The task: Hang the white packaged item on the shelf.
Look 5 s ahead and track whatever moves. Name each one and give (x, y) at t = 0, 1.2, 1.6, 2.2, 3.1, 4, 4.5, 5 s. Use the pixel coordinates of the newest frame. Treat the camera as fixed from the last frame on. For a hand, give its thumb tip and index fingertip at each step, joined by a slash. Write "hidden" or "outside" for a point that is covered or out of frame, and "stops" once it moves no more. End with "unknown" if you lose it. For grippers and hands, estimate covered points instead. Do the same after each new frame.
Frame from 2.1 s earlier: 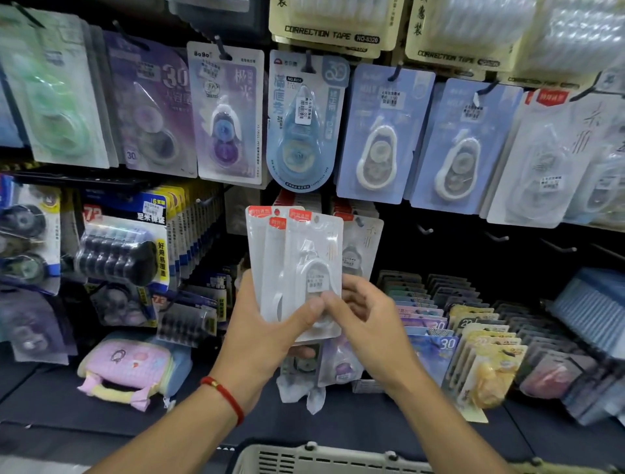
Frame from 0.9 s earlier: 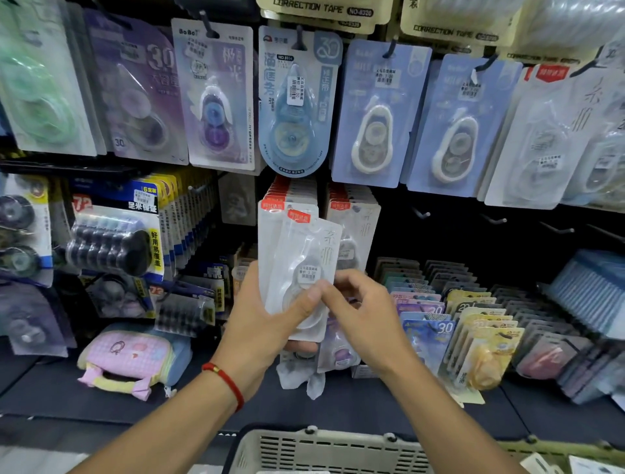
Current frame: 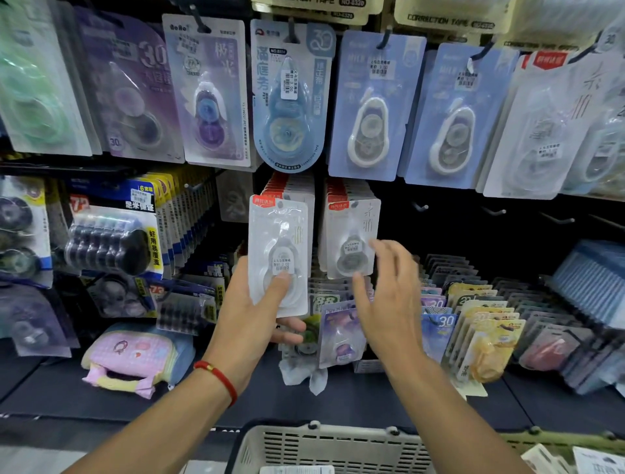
white correction tape pack: (278, 256) (424, 257) (407, 261) stops
left hand: (285, 271)/(285, 260) (351, 316)/(362, 265) (343, 326)/(356, 280) outside outside outside outside (309, 454)/(299, 467)
right hand: (356, 273)/(371, 241) (438, 266)/(442, 256) (425, 280)/(438, 271) outside outside outside outside (419, 469)/(407, 461)

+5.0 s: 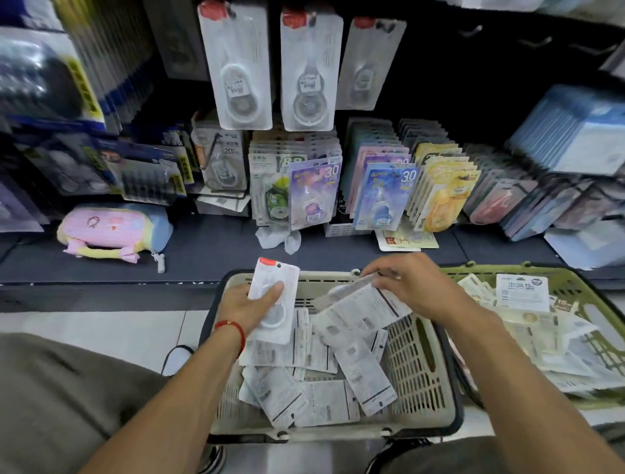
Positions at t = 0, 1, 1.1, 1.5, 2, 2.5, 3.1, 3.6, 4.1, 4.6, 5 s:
white correction tape pack: hidden hidden hidden hidden hidden hidden (353, 367) (327, 279) (347, 198) (383, 125) (392, 84)
white correction tape pack: hidden hidden hidden hidden (299, 332) (287, 338) (288, 336) (290, 284) (297, 182) (310, 121) (307, 113)
white correction tape pack: hidden (319, 313) (309, 313) (276, 323) hidden hidden hidden hidden hidden hidden hidden
white correction tape pack: (272, 300) (301, 352) (289, 347) (267, 371) hidden hidden hidden hidden hidden hidden hidden
left hand: (282, 282)/(275, 294) (318, 323)/(323, 315) (311, 322)/(307, 311) (278, 334)/(271, 328) (311, 342)/(293, 327) (300, 358)/(286, 341) (298, 357)/(283, 333) (300, 278)/(326, 290) (336, 207)/(320, 179) (328, 126)/(301, 89) (324, 124)/(294, 84)
right hand: (370, 280)/(361, 276) (339, 331)/(344, 325) (345, 339)/(345, 332) (330, 404)/(340, 363) (315, 327)/(326, 328) (345, 366)/(354, 355) (355, 371)/(354, 352) (357, 274)/(327, 264) (343, 189)/(349, 176) (384, 113)/(390, 104) (398, 61)/(399, 59)

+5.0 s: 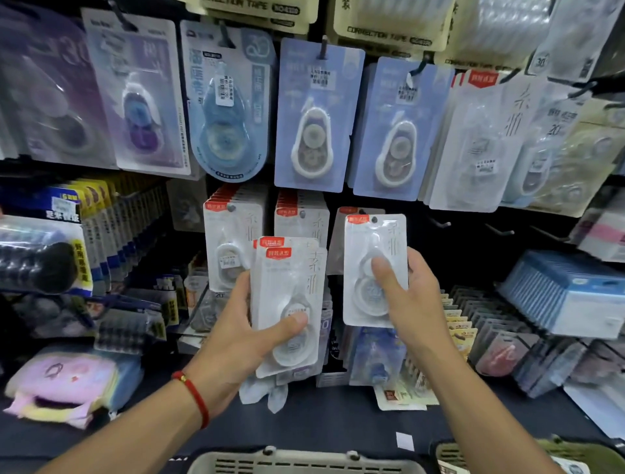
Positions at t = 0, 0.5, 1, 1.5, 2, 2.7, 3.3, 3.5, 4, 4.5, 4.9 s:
white correction tape pack: (375, 271) (361, 247) (361, 247) (361, 247) hidden hidden hidden hidden hidden hidden hidden
white correction tape pack: (291, 308) (290, 312) (351, 286) (376, 271) (362, 258) (362, 258) hidden hidden hidden hidden hidden
white correction tape pack: hidden hidden (278, 300) (284, 303) (303, 314) (377, 271) (369, 249) hidden hidden hidden hidden
white correction tape pack: hidden hidden hidden hidden (265, 306) (294, 306) (330, 304) (366, 280) (370, 275) (349, 239) (343, 219)
left hand: (307, 319)/(281, 272) (307, 324)/(281, 274) (294, 307)/(280, 273) (298, 311)/(283, 279) (314, 335)/(295, 289) (300, 322)/(295, 286) (322, 335)/(311, 297) (326, 352)/(320, 289) (328, 342)/(333, 288) (293, 322)/(312, 263) (283, 325)/(307, 267)
right hand: (379, 255)/(380, 247) (344, 304)/(346, 295) (359, 309)/(371, 290) (387, 287)/(395, 269) (315, 342)/(319, 334) (390, 287)/(389, 284) (331, 327)/(335, 319) (372, 299)/(371, 290) (380, 286)/(376, 284) (344, 286)/(348, 255) (341, 268)/(334, 227)

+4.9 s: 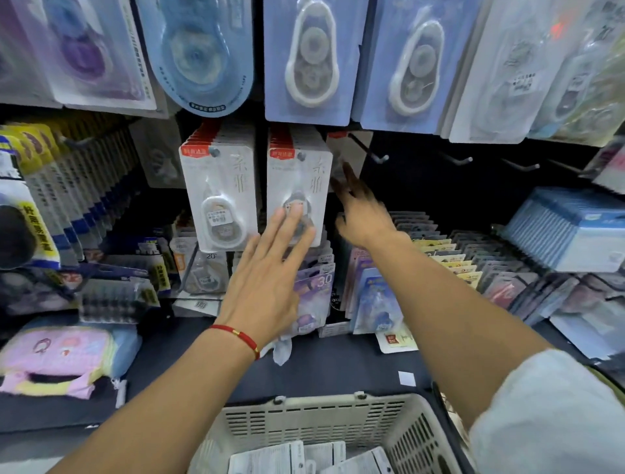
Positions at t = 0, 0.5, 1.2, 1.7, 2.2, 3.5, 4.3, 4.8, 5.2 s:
white correction tape pack: (348, 161) (355, 218) stops
white correction tape pack: hidden hidden hidden hidden hidden (367, 469) (350, 448) (461, 248) (411, 206)
white correction tape pack: hidden hidden hidden hidden hidden outside (295, 409) (328, 256) (296, 234)
left hand: (287, 283)/(309, 219) (263, 460)/(289, 429) outside outside/(267, 466) outside outside (349, 431)/(323, 383) (358, 273)/(316, 219) (321, 258)/(269, 197)
right hand: (342, 218)/(333, 174) (352, 362)/(349, 370) outside/(294, 471) outside/(330, 469) outside (397, 435)/(390, 435) (328, 386)/(319, 370) (404, 225)/(402, 214) (395, 205)/(388, 201)

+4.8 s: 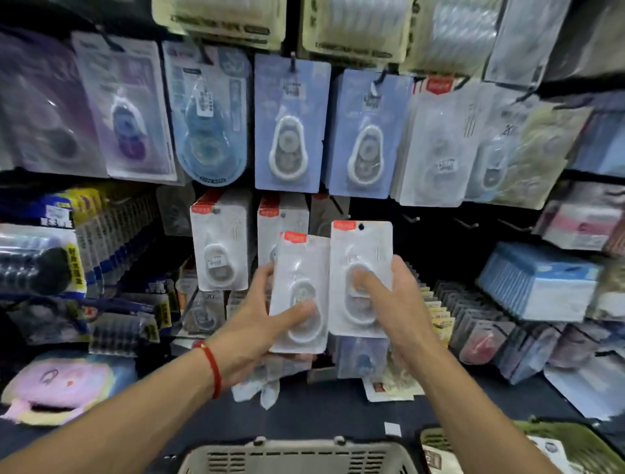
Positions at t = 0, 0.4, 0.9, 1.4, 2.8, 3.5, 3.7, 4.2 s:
white correction tape pack: (360, 279) (341, 251) (328, 224) (328, 224) hidden hidden hidden hidden
white correction tape pack: (300, 292) (274, 273) (279, 279) (304, 280) (319, 241) hidden hidden hidden
white correction tape pack: hidden hidden hidden (265, 256) (350, 257) (344, 239) (344, 239) hidden
white correction tape pack: hidden hidden hidden (242, 258) (266, 273) (292, 277) (303, 277) (347, 260)
left hand: (317, 305)/(290, 261) (286, 290)/(253, 243) (292, 298)/(259, 251) (283, 284)/(262, 257) (273, 293)/(265, 264) (287, 308)/(279, 277) (296, 313)/(288, 278) (275, 324)/(289, 284)
right hand: (355, 267)/(357, 258) (354, 252)/(351, 248) (334, 265)/(338, 261) (315, 286)/(320, 274) (352, 272)/(354, 262) (330, 281)/(334, 269) (308, 297)/(307, 280) (355, 264)/(351, 262)

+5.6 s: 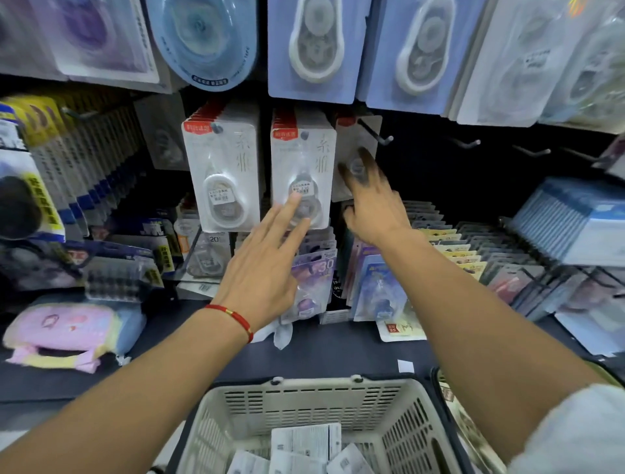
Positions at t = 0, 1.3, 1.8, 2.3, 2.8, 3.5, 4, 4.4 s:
bunch of white correction tape packs: hidden outside outside outside (288, 459) (240, 459) (260, 458) (249, 473)
white correction tape pack: hidden outside outside outside (313, 446) hidden hidden hidden
white correction tape pack: hidden hidden hidden hidden hidden outside (315, 456) outside
left hand: (284, 268)/(307, 213) outside/(289, 450) outside outside/(287, 463) outside/(282, 455) outside/(231, 461) outside/(257, 453) outside/(262, 470)
right hand: (353, 208)/(341, 164) outside/(351, 466) outside outside (313, 415)/(300, 443) outside (317, 441)/(321, 449) (296, 434)/(289, 461)

